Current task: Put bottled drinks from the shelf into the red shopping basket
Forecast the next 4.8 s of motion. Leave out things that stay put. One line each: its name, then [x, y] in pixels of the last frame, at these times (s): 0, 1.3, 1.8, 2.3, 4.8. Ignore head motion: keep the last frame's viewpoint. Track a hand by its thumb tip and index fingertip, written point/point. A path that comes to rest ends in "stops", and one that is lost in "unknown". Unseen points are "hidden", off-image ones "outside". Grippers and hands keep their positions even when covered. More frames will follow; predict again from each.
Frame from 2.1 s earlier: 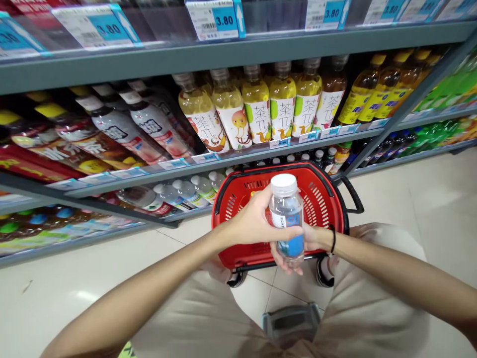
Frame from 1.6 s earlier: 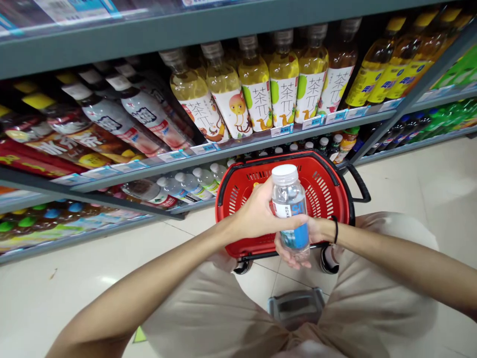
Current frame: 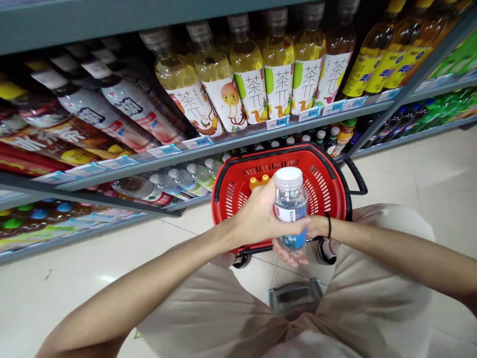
clear soda water bottle with blue label: [291, 211] [289, 210] [298, 218] [295, 216] [293, 217]
left hand: [308, 224]/[297, 196] [307, 223]/[296, 191] [319, 234]/[299, 204] [315, 225]/[297, 198] [308, 218]/[296, 195]

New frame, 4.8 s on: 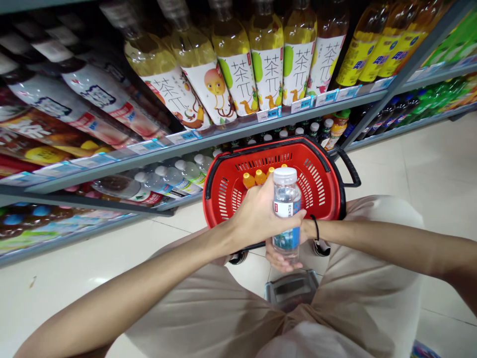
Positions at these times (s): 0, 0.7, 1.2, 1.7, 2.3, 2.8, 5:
clear soda water bottle with blue label: [286, 212] [269, 194] [259, 172] [257, 164] [267, 194] hidden [242, 198]
left hand: [301, 213]/[288, 189] [278, 181]/[270, 173] [252, 154]/[251, 149] [244, 150]/[250, 152] [270, 194]/[261, 191] unknown

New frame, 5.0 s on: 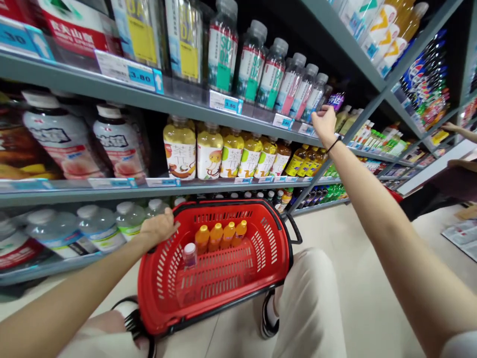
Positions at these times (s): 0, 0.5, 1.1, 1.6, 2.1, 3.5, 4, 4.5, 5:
clear soda water bottle with blue label: [325, 102] [323, 125] [320, 156] [263, 219] [242, 219] [242, 231] [253, 236] stops
left hand: [178, 219]/[169, 211] [180, 220]/[169, 215] [180, 222]/[168, 216] [237, 217]/[238, 203] [256, 223]/[242, 203] [254, 223]/[243, 209] [261, 239]/[253, 213] stops

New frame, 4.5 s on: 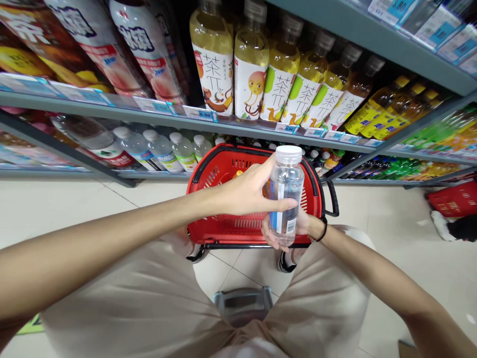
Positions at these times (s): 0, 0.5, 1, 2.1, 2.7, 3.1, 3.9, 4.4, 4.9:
clear soda water bottle with blue label: [285, 196] [285, 196] [285, 196] [280, 193] [284, 202] [275, 186] [278, 191] [284, 197] [283, 198]
left hand: [298, 207]/[293, 173] [297, 208]/[294, 170] [295, 207]/[295, 169] [297, 202]/[284, 168] [300, 206]/[293, 176] [293, 184]/[278, 156] [293, 198]/[279, 170] [294, 199]/[286, 176] [295, 199]/[282, 177]
right hand: [276, 191]/[274, 238] [273, 192]/[272, 236] [274, 192]/[271, 238] [273, 185]/[256, 209] [277, 194]/[263, 240] [278, 184]/[257, 199] [272, 185]/[258, 203] [276, 189]/[263, 212] [273, 190]/[266, 224]

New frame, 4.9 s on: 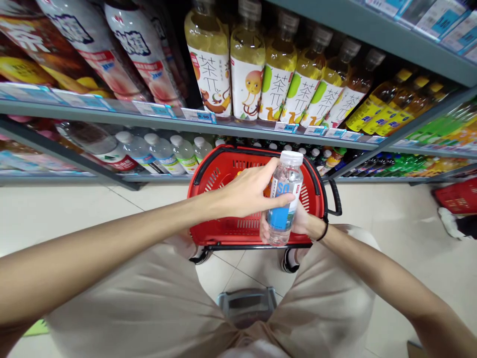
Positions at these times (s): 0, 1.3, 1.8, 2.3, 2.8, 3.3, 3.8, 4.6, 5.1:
clear soda water bottle with blue label: [284, 198] [276, 194] [275, 196] [275, 191] [275, 189] [270, 186] [270, 185] [272, 188] [270, 184]
left hand: [295, 199]/[282, 177] [285, 190]/[280, 175] [285, 185]/[279, 174] [284, 178]/[277, 165] [286, 179]/[279, 164] [280, 174]/[272, 165] [278, 175]/[273, 169] [282, 176]/[276, 167] [272, 154]/[271, 163]
right hand: [274, 190]/[267, 225] [275, 189]/[256, 197] [276, 190]/[255, 205] [278, 188]/[259, 200] [279, 187]/[262, 196] [276, 183]/[264, 185] [278, 183]/[268, 184] [277, 187]/[263, 188] [279, 181]/[260, 195]

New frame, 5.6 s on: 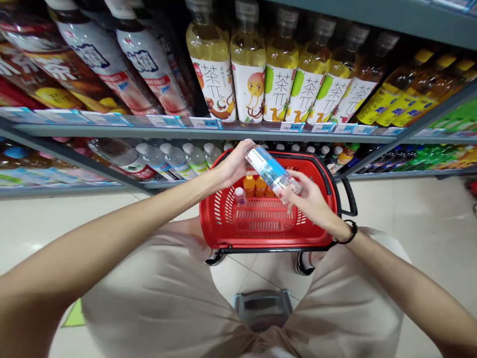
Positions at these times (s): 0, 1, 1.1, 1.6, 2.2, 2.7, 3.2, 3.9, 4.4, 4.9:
clear soda water bottle with blue label: [271, 171] [274, 190] [268, 193] [251, 202] [255, 199] [252, 198] stops
right hand: [281, 191]/[282, 177] [300, 209]/[302, 202] [302, 207]/[305, 205] [306, 205]/[308, 204] [304, 205]/[308, 206] [301, 208]/[308, 208] [320, 203]/[319, 202] outside outside unknown

